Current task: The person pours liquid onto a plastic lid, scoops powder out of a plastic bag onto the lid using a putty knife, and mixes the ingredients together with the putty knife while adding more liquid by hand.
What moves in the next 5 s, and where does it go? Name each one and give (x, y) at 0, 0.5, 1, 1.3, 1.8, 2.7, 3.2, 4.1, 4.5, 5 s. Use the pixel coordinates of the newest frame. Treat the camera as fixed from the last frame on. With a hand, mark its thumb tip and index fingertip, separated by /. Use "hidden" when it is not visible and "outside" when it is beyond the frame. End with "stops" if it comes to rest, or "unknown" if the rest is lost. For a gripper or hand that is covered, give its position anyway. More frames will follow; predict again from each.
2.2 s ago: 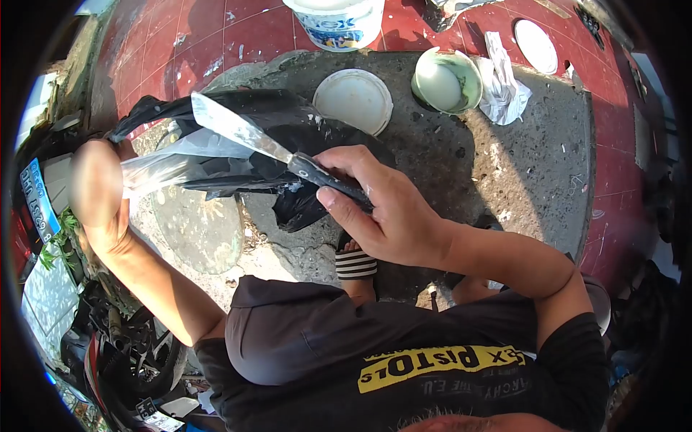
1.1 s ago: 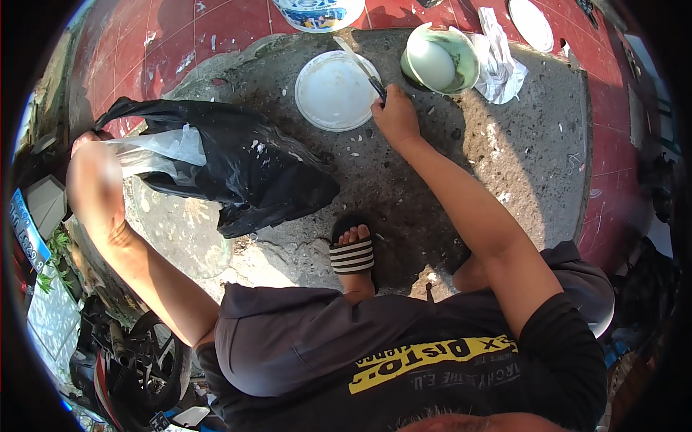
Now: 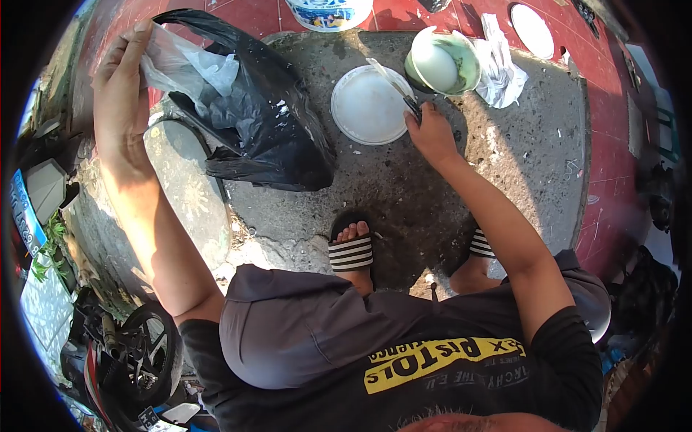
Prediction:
putty knife with black handle: (397, 89) (272, 118) (256, 92) (271, 134) (268, 96) (283, 84) (291, 78) (280, 92) (282, 91) (274, 91)
black plastic bag with white inner bag of powder: (249, 108) (240, 111) (239, 112) (237, 117) (252, 109) (253, 116) (266, 109) stops
round white plastic bucket lid: (372, 105) (356, 104) stops
left hand: (141, 31)/(150, 28) (159, 20)/(164, 22) (176, 32)/(177, 29) (163, 24)/(166, 22) (211, 94)/(190, 106) (215, 111)/(202, 99) (239, 106)/(213, 102) (226, 108)/(206, 102) stops
right hand: (408, 114)/(420, 113) (297, 141)/(312, 134) (286, 119)/(299, 104) (294, 138)/(307, 129) (296, 111)/(311, 107) (290, 106)/(292, 95) (299, 89)/(313, 80) (287, 82)/(295, 73) (284, 82)/(297, 73) (284, 86)/(292, 86)

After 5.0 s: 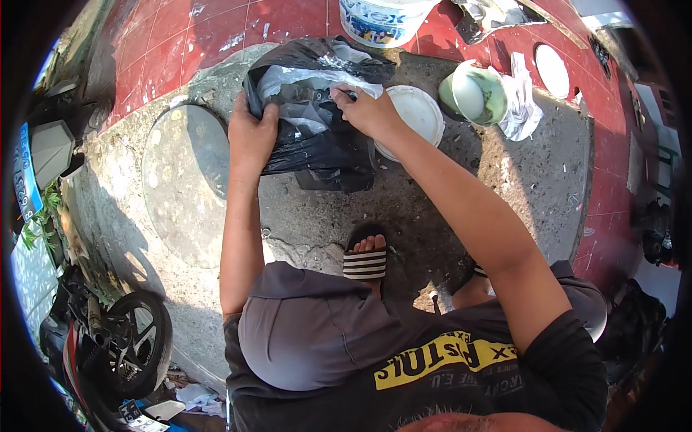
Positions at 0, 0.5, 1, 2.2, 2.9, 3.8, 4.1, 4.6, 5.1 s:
putty knife with black handle: (320, 95) (334, 92) (351, 96) (447, 138) (449, 133) (347, 91) (320, 83) (318, 94) (313, 97)
right hand: (333, 92)/(337, 93) (359, 93)/(358, 93) (390, 103)/(383, 99) (467, 150)/(468, 144) (482, 145)/(481, 135) (334, 85)/(343, 90) (327, 86)/(334, 87) (322, 96)/(328, 94) (320, 96)/(327, 94)

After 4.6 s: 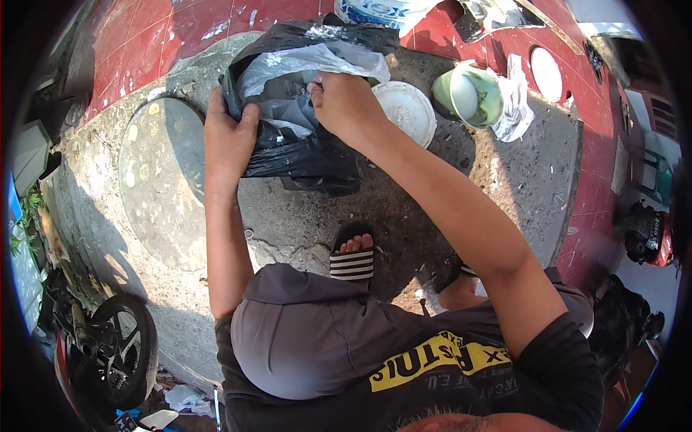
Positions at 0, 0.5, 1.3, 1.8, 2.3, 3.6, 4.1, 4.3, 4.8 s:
putty knife with black handle: (308, 89) (303, 92) (341, 90) (436, 130) (444, 136) (447, 133) (435, 135) (428, 135) (426, 134)
black plastic bag with white inner bag of powder: (297, 106) (297, 107) (300, 101) (299, 102) (299, 102) (246, 112) (246, 108) (251, 107) (266, 101)
left hand: (251, 101)/(233, 86) (252, 99)/(235, 87) (252, 94)/(231, 83) (249, 93)/(232, 79) (247, 95)/(227, 80) (182, 81)/(178, 73) (196, 99)/(178, 97) (214, 107)/(191, 106) (274, 117)/(211, 93)
right hand: (313, 92)/(319, 90) (311, 91)/(318, 89) (376, 95)/(369, 96) (475, 142)/(461, 135) (467, 146)/(462, 143) (468, 144)/(467, 138) (456, 143)/(456, 139) (452, 141)/(452, 136) (449, 140)/(448, 137)

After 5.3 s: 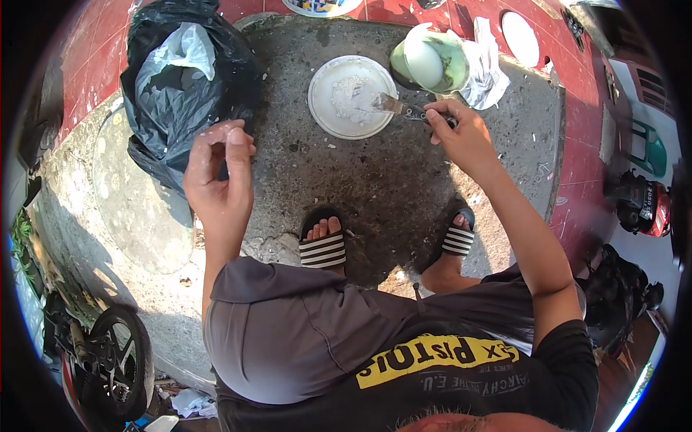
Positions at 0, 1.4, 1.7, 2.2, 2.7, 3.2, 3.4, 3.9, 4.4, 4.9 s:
putty knife with black handle: (402, 109) (392, 126) (386, 119) (376, 114) (380, 106) (372, 101) (360, 95) (369, 104) (375, 102) (369, 95)
left hand: (237, 134)/(236, 125) (317, 125)/(314, 125) (313, 121)/(312, 122) stops
right hand: (429, 115)/(430, 114) (410, 142)/(411, 134) (403, 132)/(405, 121) (396, 124)/(398, 116) (394, 115)/(398, 110) (387, 107)/(391, 107) (377, 101)/(381, 102) (385, 108)/(389, 105) (391, 109)/(394, 113) (388, 101)/(391, 102)

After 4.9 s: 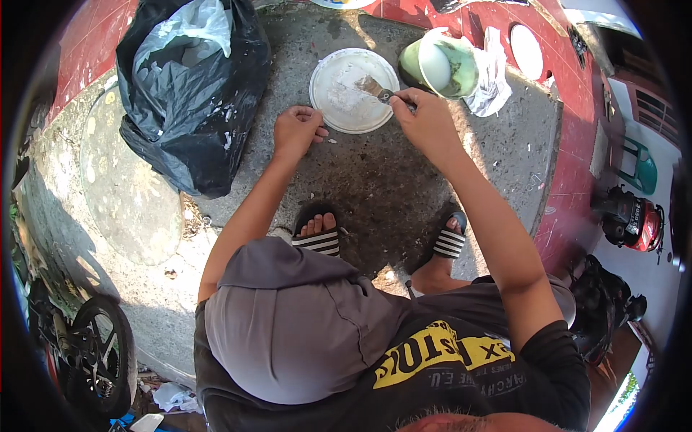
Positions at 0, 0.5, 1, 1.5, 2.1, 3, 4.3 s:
putty knife with black handle: (381, 93) (381, 113) (383, 111) (391, 104) (379, 95) (372, 102) (378, 94)
right hand: (400, 101)/(402, 102) (396, 121)/(398, 118) (398, 117)/(400, 114) (406, 116)/(408, 112) (396, 104)/(398, 104) (393, 111)/(395, 109) (395, 102)/(396, 103)

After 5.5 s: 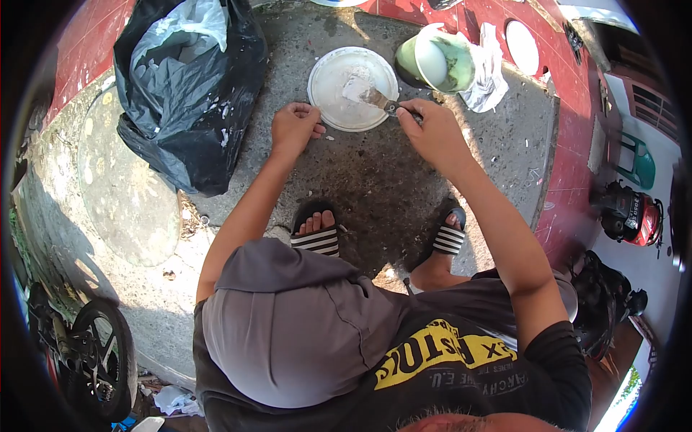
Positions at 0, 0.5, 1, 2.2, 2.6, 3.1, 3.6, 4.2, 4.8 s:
putty knife with black handle: (385, 103) (386, 93) (395, 90) (392, 102) (386, 99) (385, 102) (393, 105) (389, 97) (385, 82)
right hand: (402, 111)/(404, 111) (401, 101)/(403, 102) (409, 100)/(411, 103) (406, 110)/(407, 108) (403, 105)/(404, 106) (402, 108)/(402, 111) (410, 111)/(411, 106) (408, 98)/(408, 93) (403, 86)/(403, 85)

